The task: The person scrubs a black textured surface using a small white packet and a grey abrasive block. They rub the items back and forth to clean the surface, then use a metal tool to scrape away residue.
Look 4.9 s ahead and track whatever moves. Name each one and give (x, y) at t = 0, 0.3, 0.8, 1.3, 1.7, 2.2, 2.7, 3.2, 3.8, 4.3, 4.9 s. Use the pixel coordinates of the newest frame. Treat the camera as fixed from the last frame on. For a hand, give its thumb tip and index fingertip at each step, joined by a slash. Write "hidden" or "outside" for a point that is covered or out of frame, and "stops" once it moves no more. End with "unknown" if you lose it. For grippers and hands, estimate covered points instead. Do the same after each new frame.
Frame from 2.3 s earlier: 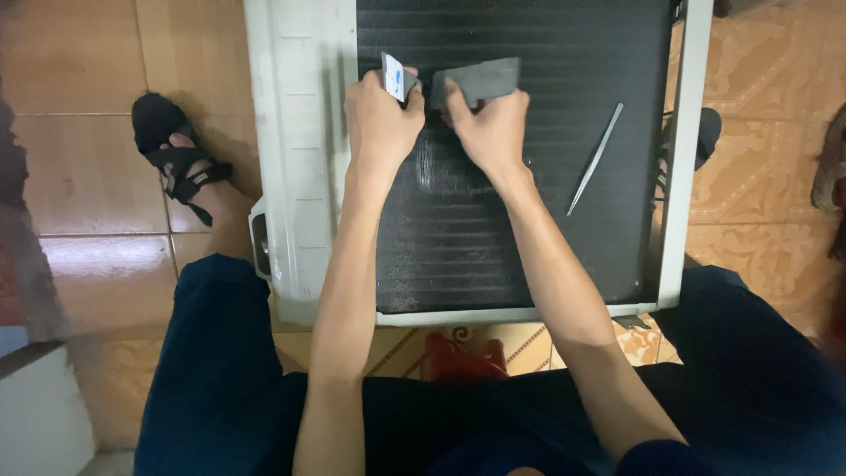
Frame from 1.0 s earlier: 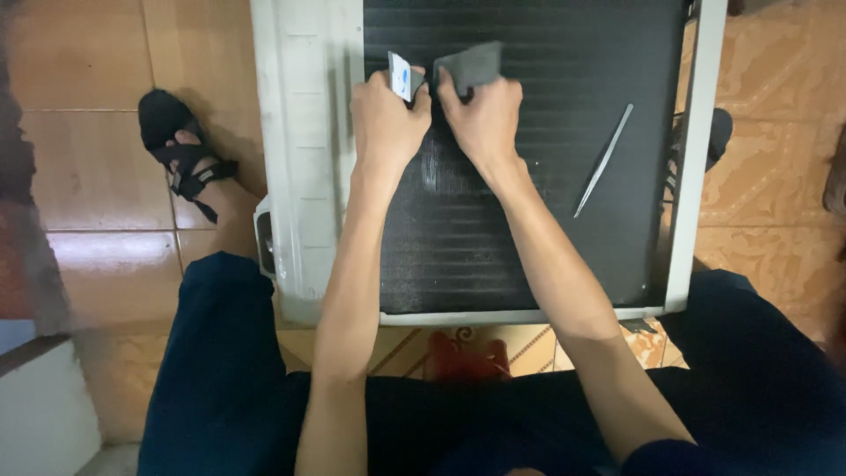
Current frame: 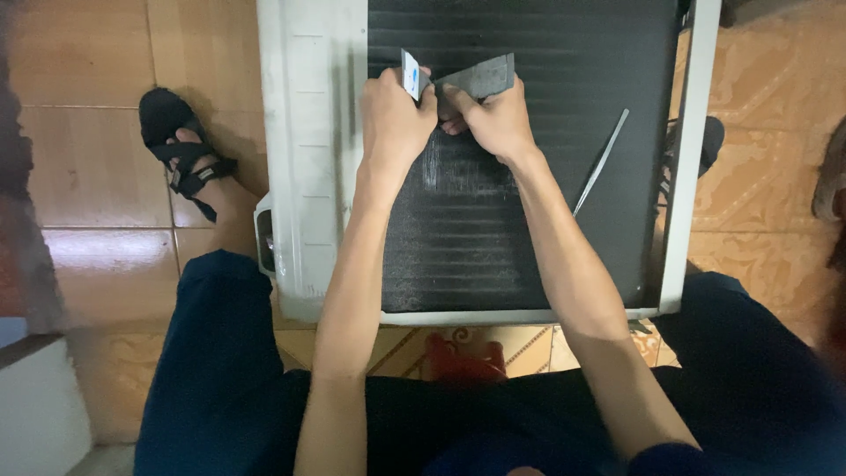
grey metal plate with white label: (416, 78) (418, 77) (416, 79) (402, 78) (395, 95) (397, 91) (399, 92) (400, 90) (417, 87) (417, 90) (448, 133)
plain grey metal plate: (476, 79) (477, 79) (550, 79) (549, 99) (544, 97) (544, 100) (544, 101) (544, 100) (541, 99) (542, 98) (504, 153)
left hand: (425, 92)/(424, 80) (426, 92)/(424, 80) (425, 93)/(419, 85) (415, 78)/(416, 56) (410, 98)/(412, 79) (411, 90)/(409, 70) (411, 92)/(412, 71) (412, 91)/(414, 71) (423, 101)/(418, 90) (427, 95)/(428, 78) (438, 151)/(426, 89)
right hand: (449, 90)/(449, 96) (450, 90)/(450, 95) (526, 74)/(523, 72) (528, 89)/(522, 92) (524, 90)/(518, 97) (523, 90)/(518, 96) (521, 92)/(518, 96) (522, 91)/(518, 93) (520, 87)/(515, 97) (521, 87)/(517, 103) (502, 136)/(523, 102)

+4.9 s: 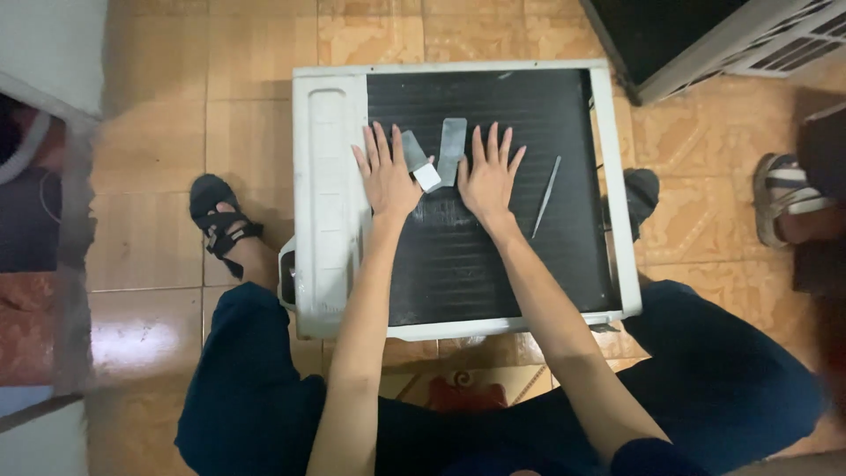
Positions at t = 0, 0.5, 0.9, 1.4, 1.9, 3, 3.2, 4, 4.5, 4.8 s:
grey metal plate with white label: (418, 159) (420, 182) (416, 267) (418, 250) (424, 274) (446, 242) stops
metal tweezers: (546, 196) (549, 234) (557, 230) (557, 200) (567, 182) (582, 263) (578, 259) (572, 262) stops
left hand: (413, 175)/(395, 126) (413, 167)/(430, 146) (401, 264)/(428, 241) (416, 233)/(423, 218) (407, 252)/(441, 227) (389, 231)/(397, 204) stops
right hand: (464, 156)/(476, 127) (562, 220)/(543, 203) (572, 219)/(569, 216) (592, 200)/(584, 191) (565, 203)/(570, 186) (591, 265)/(590, 261) (587, 262)/(587, 259) stops

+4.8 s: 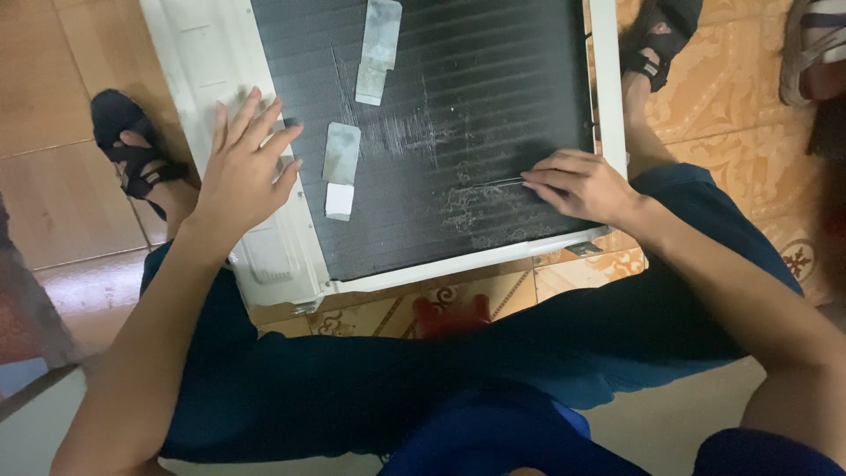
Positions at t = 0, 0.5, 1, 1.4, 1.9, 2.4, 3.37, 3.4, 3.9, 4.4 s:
left hand: (298, 161)/(299, 131) (299, 163)/(300, 132) (300, 163)/(303, 132) (300, 162)/(303, 131) (300, 162)/(303, 130) (301, 163)/(303, 131) (358, 197)/(366, 166) (358, 197)/(365, 165) (362, 195)/(367, 164) (365, 196)/(369, 161)
right hand: (531, 181)/(528, 179) (529, 184)/(529, 184) (527, 184)/(524, 184) (521, 193)/(519, 194) (521, 190)/(519, 189) (518, 189)/(517, 187) (520, 181)/(520, 175) (520, 181)/(519, 176) (519, 192)/(517, 190) (512, 177)/(514, 176)

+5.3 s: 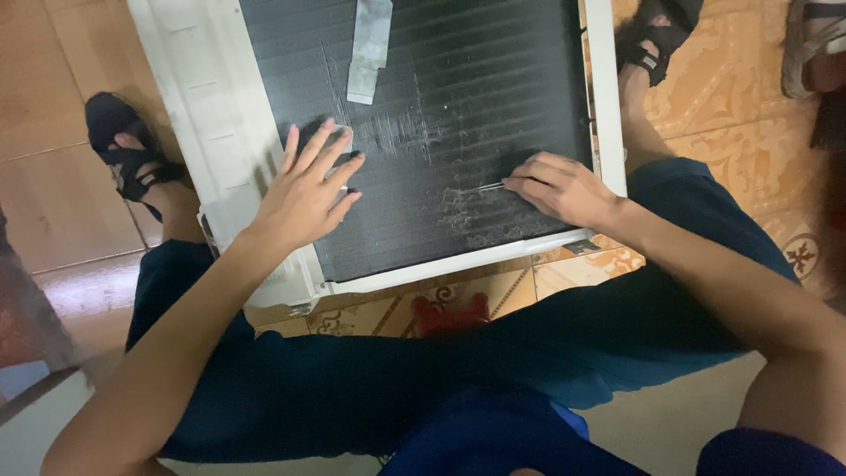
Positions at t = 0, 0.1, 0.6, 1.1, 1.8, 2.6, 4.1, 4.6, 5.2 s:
metal tweezers: (504, 185) (504, 191) (505, 184) (500, 185) (496, 182) (495, 187) (499, 204) (497, 199) (509, 199)
left hand: (359, 192)/(362, 159) (359, 193)/(362, 160) (359, 193)/(365, 159) (360, 195)/(365, 163) (365, 200)/(372, 165) (366, 197)/(372, 165) (369, 199)/(376, 166) stops
right hand: (510, 183)/(508, 183) (514, 191)/(511, 189) (513, 185)/(510, 181) (509, 185)/(503, 180) (506, 184)/(501, 178) (505, 188)/(498, 182) (512, 204)/(504, 200) (506, 200)/(502, 195) (520, 200)/(512, 198)

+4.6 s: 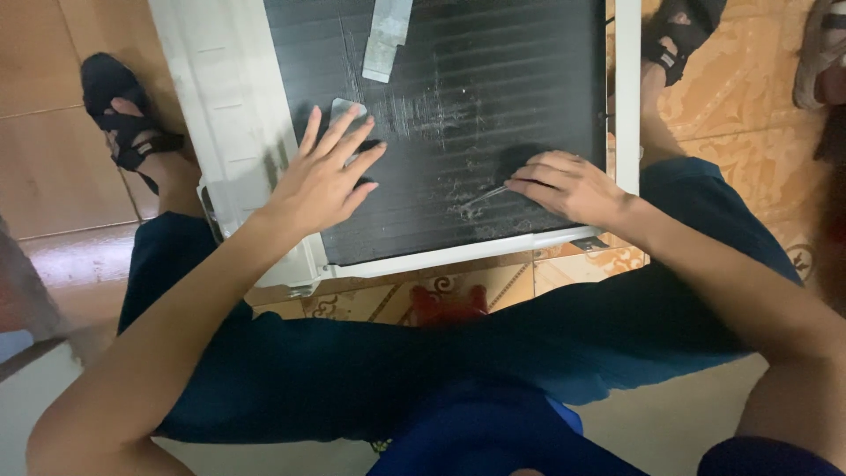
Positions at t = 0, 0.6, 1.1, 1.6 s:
left hand: (375, 183)/(385, 148) (378, 183)/(387, 151) (387, 193)/(398, 162) (406, 199)/(420, 162)
right hand: (517, 189)/(513, 184) (532, 190)/(523, 188) (534, 201)/(522, 194) (536, 200)/(510, 189)

